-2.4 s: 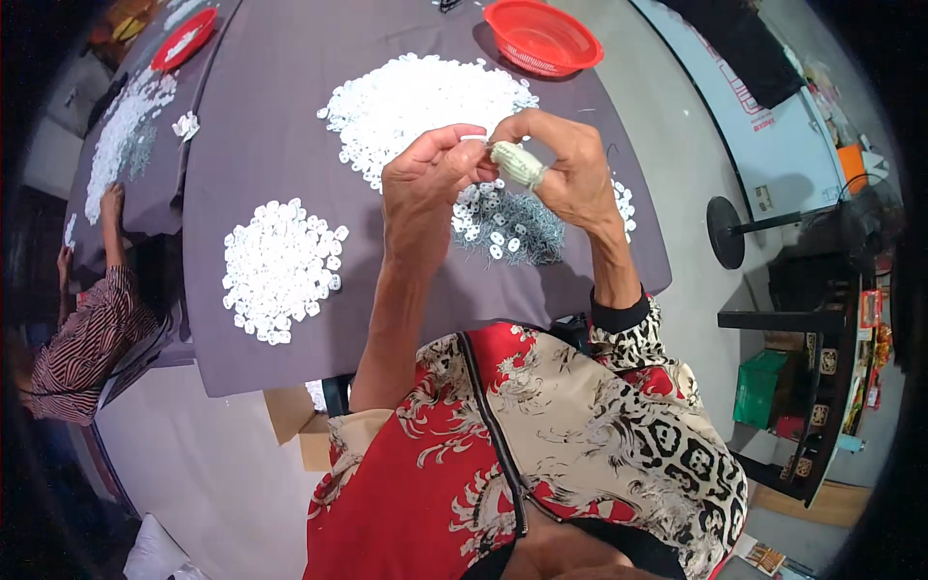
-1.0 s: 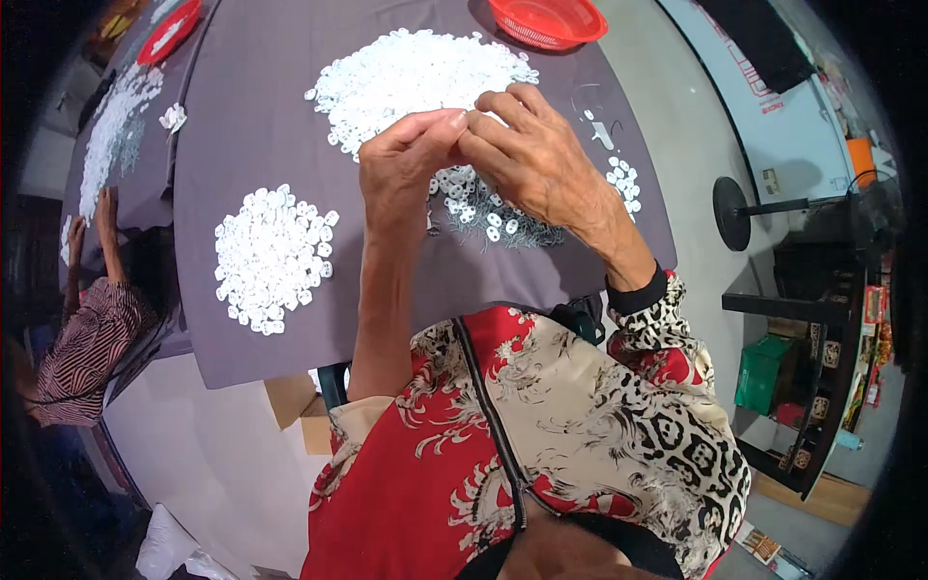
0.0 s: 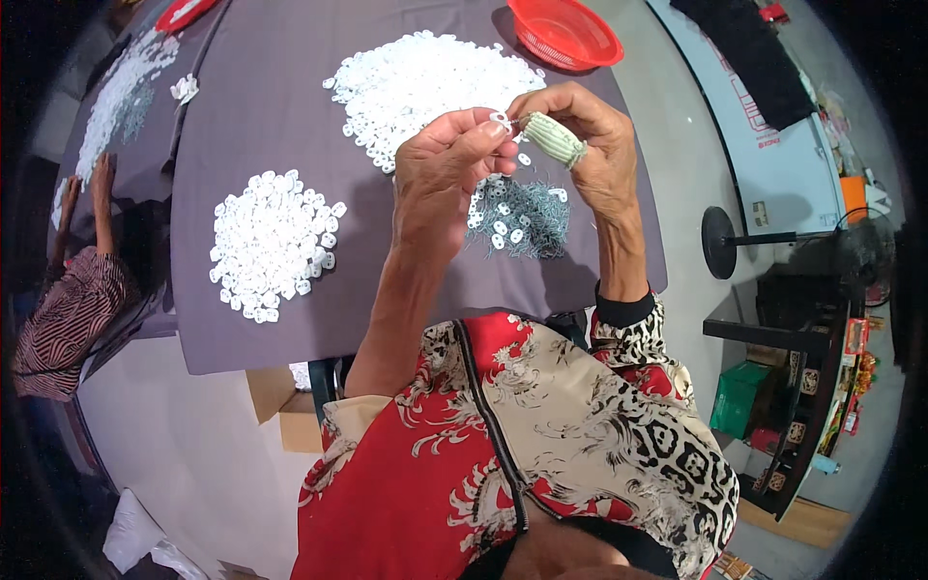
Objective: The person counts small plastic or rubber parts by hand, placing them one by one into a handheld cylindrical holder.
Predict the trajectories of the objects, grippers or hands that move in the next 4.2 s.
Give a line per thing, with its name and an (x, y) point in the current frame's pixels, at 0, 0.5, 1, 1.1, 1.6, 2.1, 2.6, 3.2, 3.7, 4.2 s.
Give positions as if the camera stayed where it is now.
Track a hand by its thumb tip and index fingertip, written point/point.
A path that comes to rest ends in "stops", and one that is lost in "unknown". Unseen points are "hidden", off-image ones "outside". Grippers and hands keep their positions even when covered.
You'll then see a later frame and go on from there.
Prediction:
small white plastic part: (500, 120) (495, 118) (494, 122) (496, 120) (494, 124) (456, 105) (459, 120) (477, 122) (474, 116) (471, 116)
white oval plastic part with holes: (523, 158) (523, 158) (523, 158) (523, 158) (523, 158) (523, 158) (528, 152) (539, 109) (501, 107) (523, 87)
left hand: (497, 126)/(502, 118) (490, 121)/(495, 116) (495, 128)/(499, 123) (499, 129)/(501, 124) (494, 129)/(499, 123) (445, 110)/(451, 106) (453, 119)/(454, 112) (473, 122)/(473, 113) (472, 118)/(475, 110) (467, 114)/(468, 109)
right hand: (529, 133)/(526, 122) (522, 129)/(519, 118) (523, 131)/(519, 122) (525, 131)/(522, 123) (520, 129)/(514, 119) (570, 173)/(570, 170) (532, 160)/(524, 153) (546, 113)/(524, 101) (524, 113)/(501, 90) (529, 95)/(513, 83)

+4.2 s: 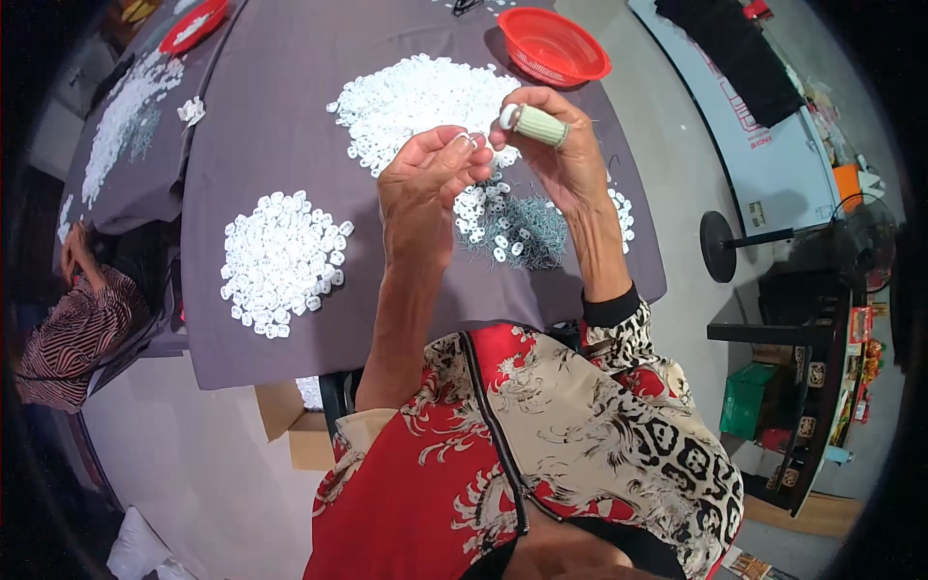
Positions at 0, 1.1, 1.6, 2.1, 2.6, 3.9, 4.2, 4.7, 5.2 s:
small white plastic part: (467, 139) (467, 140) (479, 143) stops
white oval plastic part with holes: (509, 116) (496, 138) (511, 136) (516, 132) (520, 128) (500, 137) (492, 142) (500, 142) (500, 136)
left hand: (463, 138)/(464, 132) (463, 142)/(464, 134) (474, 143)/(473, 135) (474, 142)/(473, 135) (485, 144)/(485, 138) stops
right hand: (520, 117)/(505, 106) (505, 147)/(491, 133) (505, 144)/(499, 127) (506, 151)/(501, 125) (519, 138)/(507, 116) (516, 140)/(503, 116) (509, 144)/(495, 120) stops

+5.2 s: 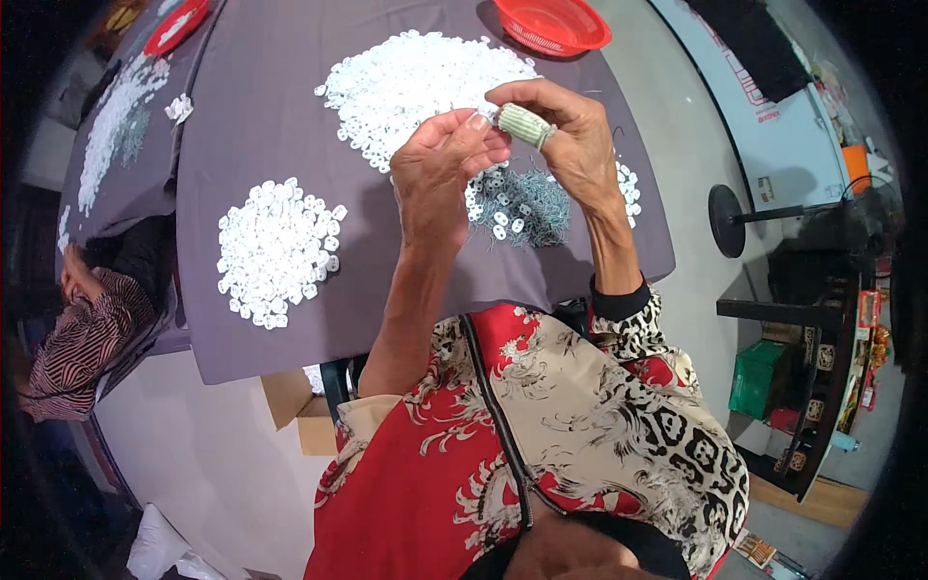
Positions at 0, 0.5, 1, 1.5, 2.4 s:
right hand: (512, 117)/(495, 98) (516, 119)/(500, 103) (520, 123)/(500, 105) (510, 136)/(496, 103) (517, 147)/(491, 117)

